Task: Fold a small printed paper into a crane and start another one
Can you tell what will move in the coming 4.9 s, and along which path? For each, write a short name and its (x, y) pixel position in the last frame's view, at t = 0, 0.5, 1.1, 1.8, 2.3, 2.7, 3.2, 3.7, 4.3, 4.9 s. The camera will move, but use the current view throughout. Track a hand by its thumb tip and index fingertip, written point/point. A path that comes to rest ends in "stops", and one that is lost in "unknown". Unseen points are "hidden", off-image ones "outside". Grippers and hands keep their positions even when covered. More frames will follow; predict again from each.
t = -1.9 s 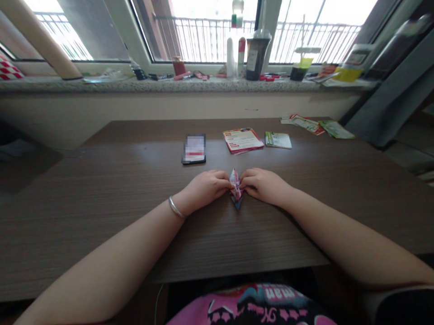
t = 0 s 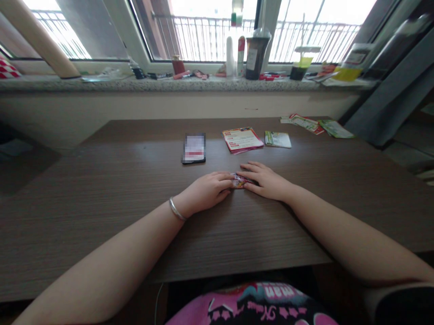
left hand: (230, 191)/(240, 187) (231, 191)/(241, 185) (232, 187)/(229, 186) (233, 187)/(228, 187) (233, 188)/(229, 188) (234, 190)/(235, 187) (233, 192)/(240, 188) (234, 193)/(236, 190) (233, 194)/(241, 190) (230, 192)/(234, 192)
right hand: (245, 186)/(237, 174) (244, 184)/(240, 184) (241, 188)/(238, 187) (239, 190)/(237, 187) (241, 189)/(240, 188) (242, 185)/(244, 187) (242, 184)/(247, 187) (242, 184)/(250, 187) stops

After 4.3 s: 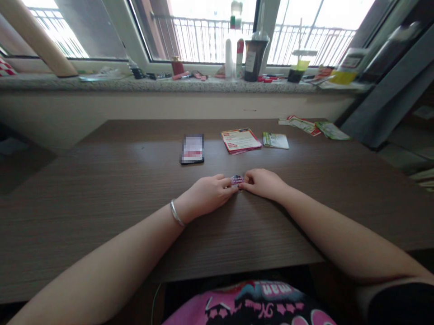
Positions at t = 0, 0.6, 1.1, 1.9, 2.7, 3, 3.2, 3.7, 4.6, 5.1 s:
left hand: (231, 195)/(238, 190) (228, 193)/(232, 192) (229, 195)/(231, 193) (233, 193)/(239, 188) (233, 192)/(238, 186) (226, 186)/(233, 183) (228, 186)/(232, 183) (234, 193)/(236, 185) (231, 188)/(230, 186) (232, 188)/(229, 188)
right hand: (240, 186)/(248, 187) (241, 186)/(250, 186) (244, 186)/(249, 182) (245, 185)/(249, 181) (246, 179)/(246, 179) (243, 190)/(242, 189) (242, 189)/(242, 188) (243, 191)/(238, 185) (237, 192)/(233, 186) (237, 189)/(237, 187)

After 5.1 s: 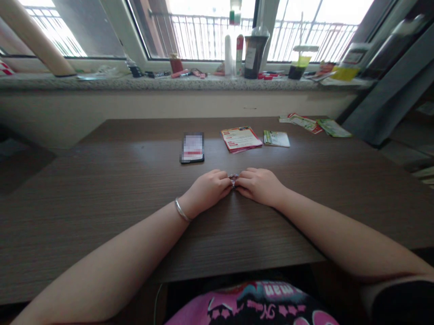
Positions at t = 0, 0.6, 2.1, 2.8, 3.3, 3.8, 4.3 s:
left hand: (233, 187)/(229, 187) (231, 187)/(228, 188) (231, 191)/(236, 186) (225, 190)/(232, 189) (224, 189)/(229, 190) (224, 189)/(229, 189) (229, 186)/(234, 179)
right hand: (238, 188)/(237, 186) (239, 184)/(239, 186) (240, 182)/(249, 184) (244, 182)/(252, 183) (246, 183)/(254, 183) (246, 182)/(244, 174) (244, 185)/(241, 174)

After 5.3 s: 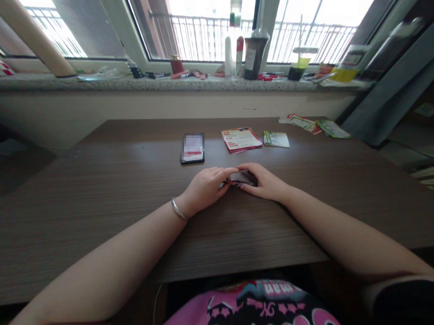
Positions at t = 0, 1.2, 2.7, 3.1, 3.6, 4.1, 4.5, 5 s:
left hand: (228, 184)/(237, 172) (233, 190)/(235, 190) (234, 188)/(234, 185) (233, 186)/(231, 185) (233, 184)/(228, 185) (230, 186)/(230, 185) (229, 188)/(236, 185) (231, 186)/(235, 185)
right hand: (241, 188)/(236, 171) (244, 188)/(241, 187) (238, 189)/(239, 185) (239, 187)/(238, 185) (238, 186)/(238, 186) (237, 181)/(245, 185) stops

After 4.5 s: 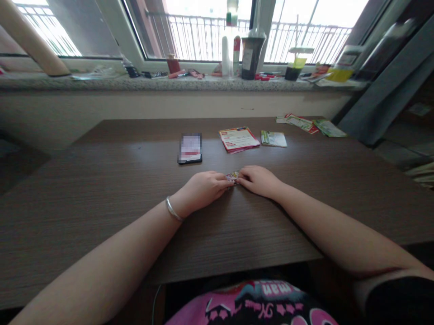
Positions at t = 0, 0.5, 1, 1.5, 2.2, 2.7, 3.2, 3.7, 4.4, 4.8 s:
right hand: (237, 180)/(242, 183) (238, 180)/(243, 183) (239, 180)/(245, 182) (238, 180)/(246, 182) (243, 183)/(244, 184) (245, 186)/(246, 188) (244, 190)/(237, 188) (244, 188)/(247, 189) (246, 187)/(247, 192) (245, 187)/(242, 190)

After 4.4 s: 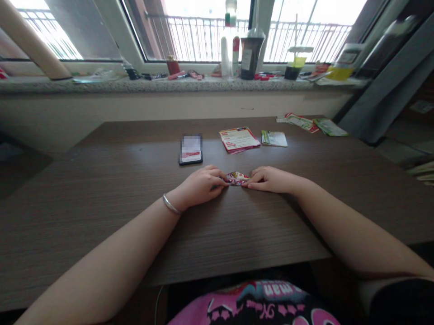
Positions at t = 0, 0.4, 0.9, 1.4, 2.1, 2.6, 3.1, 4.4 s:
folded printed origami paper: (237, 179) (236, 179) (236, 190) (233, 187) (233, 182) stops
left hand: (224, 187)/(230, 188) (228, 189)/(237, 182) (228, 189)/(233, 191) (226, 186)/(232, 184) (231, 188)/(230, 187) (229, 186)/(226, 186) stops
right hand: (247, 187)/(248, 192) (246, 187)/(242, 190) (245, 183)/(237, 183) (242, 188)/(236, 185) (239, 187)/(235, 184) (236, 187)/(236, 188) (236, 186)/(237, 186) (236, 186)/(237, 184)

